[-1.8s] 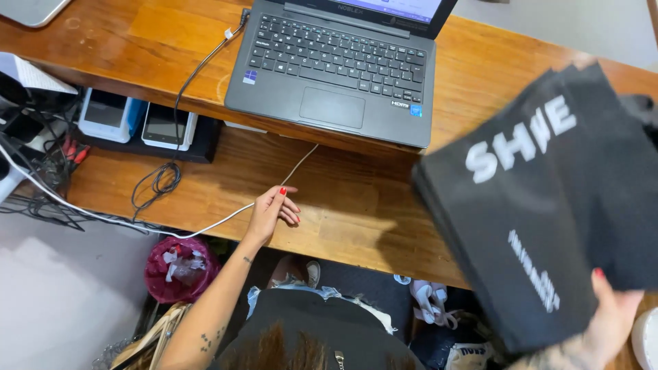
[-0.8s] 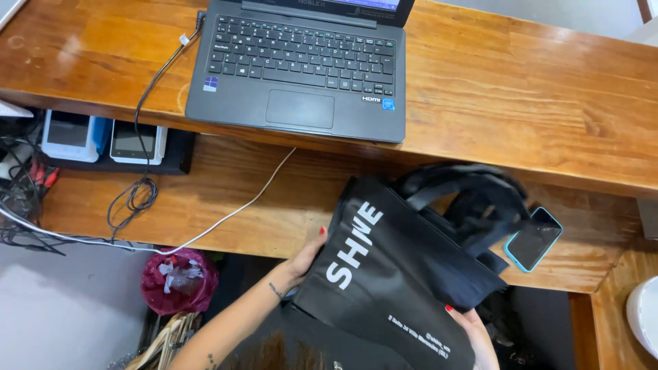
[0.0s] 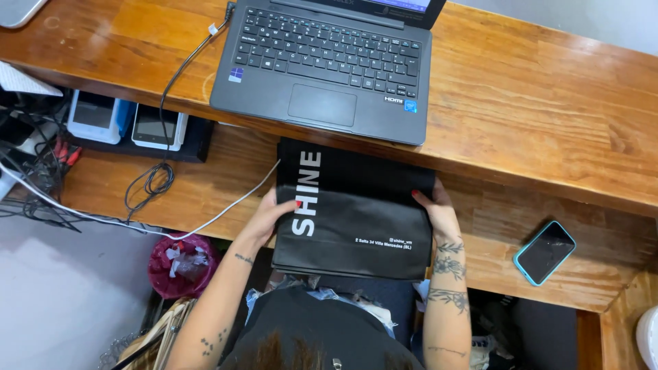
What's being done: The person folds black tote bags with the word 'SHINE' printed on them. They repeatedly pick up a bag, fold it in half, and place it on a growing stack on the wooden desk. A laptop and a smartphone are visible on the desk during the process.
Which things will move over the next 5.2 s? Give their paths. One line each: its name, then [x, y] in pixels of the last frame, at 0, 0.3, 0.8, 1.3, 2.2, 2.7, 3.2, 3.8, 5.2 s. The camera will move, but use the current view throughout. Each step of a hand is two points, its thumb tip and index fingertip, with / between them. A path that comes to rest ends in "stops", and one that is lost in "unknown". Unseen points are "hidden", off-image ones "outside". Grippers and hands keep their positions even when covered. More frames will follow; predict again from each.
stack of black SHINE tote bags: [355, 211] [352, 216] [352, 216] [353, 217] [345, 183] [345, 220] stops
black SHINE tote bag: [355, 211] [352, 216] [353, 217] [357, 218] [394, 286] [534, 161] [511, 153] [511, 141] [511, 141]
left hand: [302, 204]/[296, 189] [303, 191]/[301, 186] [297, 191]/[296, 180] [297, 191]/[291, 175] stops
right hand: [412, 189]/[423, 169] [416, 200]/[425, 194] [406, 219]/[424, 209] [422, 219]/[422, 220] [502, 283]/[495, 270] [622, 202]/[617, 190] [615, 182]/[638, 175] [452, 233]/[458, 232] [463, 177]/[442, 180]

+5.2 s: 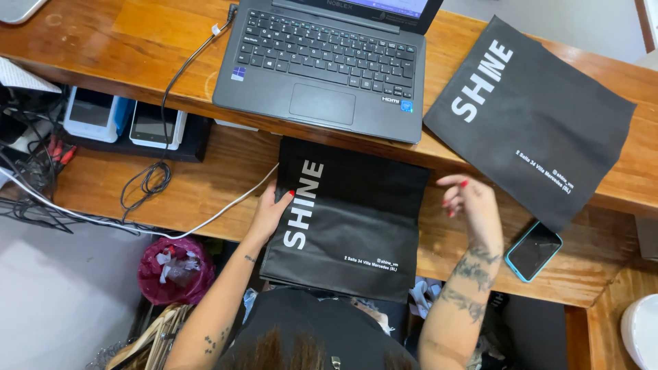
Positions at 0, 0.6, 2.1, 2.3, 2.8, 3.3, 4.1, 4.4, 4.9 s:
black SHINE tote bag: [344, 219] [346, 219] [535, 109] [528, 108] [525, 124] stops
black SHINE tote bag: hidden hidden [345, 220] [345, 220] [345, 220] [345, 220] [344, 224] [352, 224] [362, 242]
smartphone in turquoise case: [534, 251] [534, 251] [534, 251] [534, 251] [530, 242] [498, 222] [469, 220] stops
right hand: [460, 176]/[439, 180] [405, 213]/[415, 219] [617, 118]/[618, 125] [594, 127]/[634, 116] [546, 229]/[565, 243] [476, 232]/[520, 231] [401, 229]/[413, 227] [410, 231]/[415, 233] [426, 255]/[423, 248]

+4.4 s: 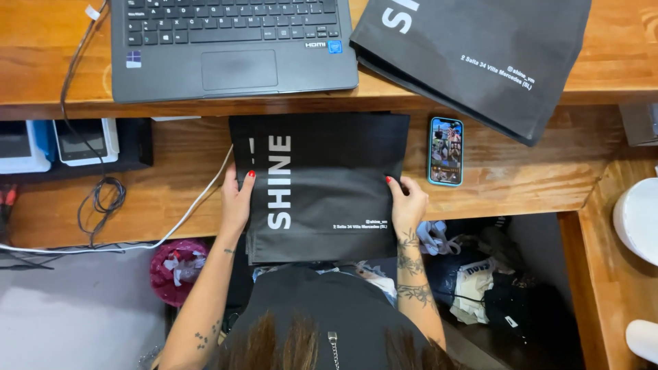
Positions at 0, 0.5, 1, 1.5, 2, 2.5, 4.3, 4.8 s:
black SHINE tote bag: [325, 187] [334, 204] [475, 90] [486, 29] [479, 29] [479, 29] hidden hidden
black SHINE tote bag: hidden hidden [297, 195] [297, 195] [297, 195] [310, 193] [505, 16] [477, 27]
left hand: [255, 172]/[245, 155] [250, 173]/[241, 155] [249, 176]/[246, 160] [249, 176]/[243, 160] [254, 176]/[244, 157] [246, 173]/[240, 155] [244, 173]/[243, 156] [241, 173]/[241, 157]
right hand: [388, 179]/[394, 179] [402, 200]/[397, 194] [600, 124]/[589, 150] [582, 38]/[588, 34] [424, 157]/[420, 151] [378, 175]/[389, 182] [618, 35]/[622, 26] [541, 129]/[542, 123]

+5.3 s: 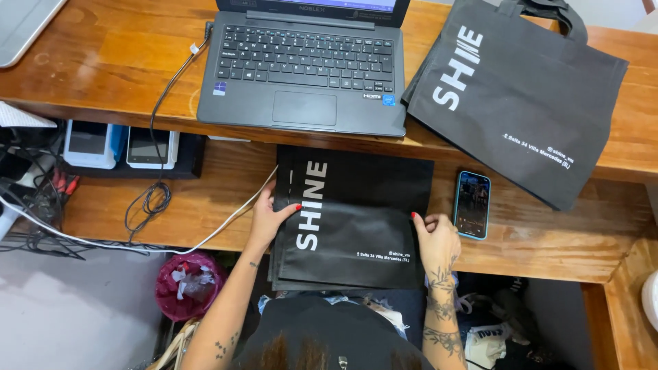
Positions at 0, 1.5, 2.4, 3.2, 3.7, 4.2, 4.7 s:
black SHINE tote bag: [356, 219] [525, 106] [527, 100] [527, 100] [527, 100] hidden hidden
black SHINE tote bag: hidden [347, 220] [347, 220] [371, 224] [389, 249] [543, 71] [524, 89]
left hand: [299, 206]/[279, 179] [282, 192]/[280, 180] [282, 195]/[284, 186] [284, 196]/[287, 194] stops
right hand: [415, 214]/[428, 224] [617, 122]/[635, 98] [493, 206]/[483, 202] [441, 221]/[455, 198] [491, 237]/[480, 235] [637, 91]/[652, 69] [633, 115]/[617, 121]

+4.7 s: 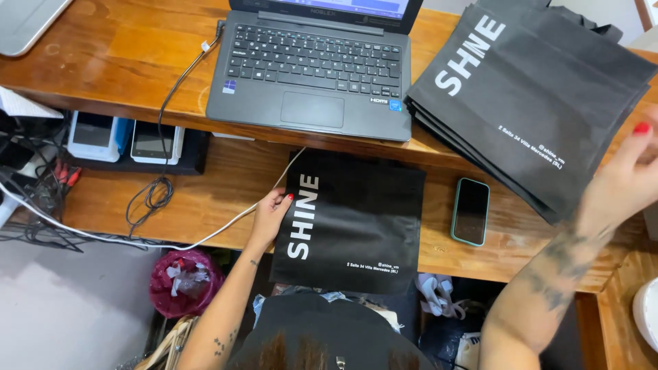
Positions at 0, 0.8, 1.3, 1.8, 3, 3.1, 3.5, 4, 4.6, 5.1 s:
stack of black SHINE tote bags: [350, 221] [350, 221] [350, 221] [350, 221] [350, 221] [350, 221] [350, 221] [350, 221] [350, 221] [533, 108]
black SHINE tote bag: [350, 221] [369, 222] [391, 229] [546, 81] [526, 103] [526, 103] [526, 103] hidden hidden hidden
black SHINE tote bag: hidden hidden hidden [349, 226] [346, 233] [352, 232] [431, 226] [544, 94] [531, 103] [535, 101]
right hand: [638, 132]/[622, 137] [434, 229]/[442, 227] [497, 240]/[506, 226] [655, 99]/[651, 100] [412, 230]/[408, 211] [418, 232]/[409, 216] [542, 233]/[548, 230] [657, 81]/outside outside/[623, 116] [599, 110]/[618, 94]

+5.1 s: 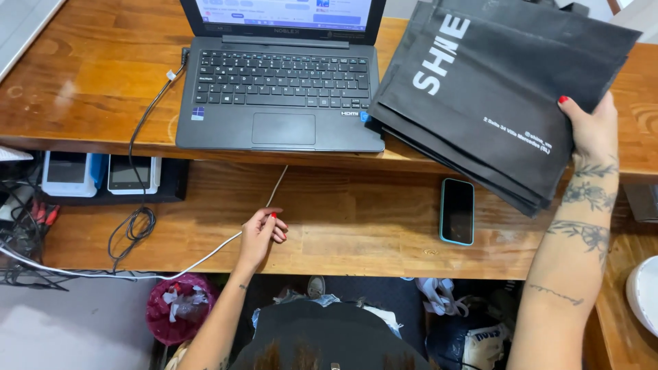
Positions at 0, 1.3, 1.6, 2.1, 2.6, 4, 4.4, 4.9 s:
stack of black SHINE tote bags: [499, 103] [364, 281] [338, 243] [331, 239] stops
black SHINE tote bag: [484, 102] [484, 102] [484, 102] [484, 102] [484, 102] [484, 102] [484, 102] [331, 236]
black SHINE tote bag: [504, 95] [372, 281] [338, 238] [335, 236] [339, 234] [474, 111] [468, 109] [468, 109]
left hand: [273, 216]/[281, 212] [282, 225]/[312, 238] [265, 218]/[280, 221] [273, 217]/[267, 200] [277, 214]/[274, 215] [261, 203]/[270, 214] [264, 206]/[267, 212] [273, 203]/[274, 201]
right hand: [562, 99]/[579, 82] [428, 268]/[425, 253] [399, 219]/[403, 207] [393, 205]/[402, 206] [398, 212]/[403, 215] [552, 114]/[575, 97] [561, 172]/[542, 168] [392, 212]/[411, 220]

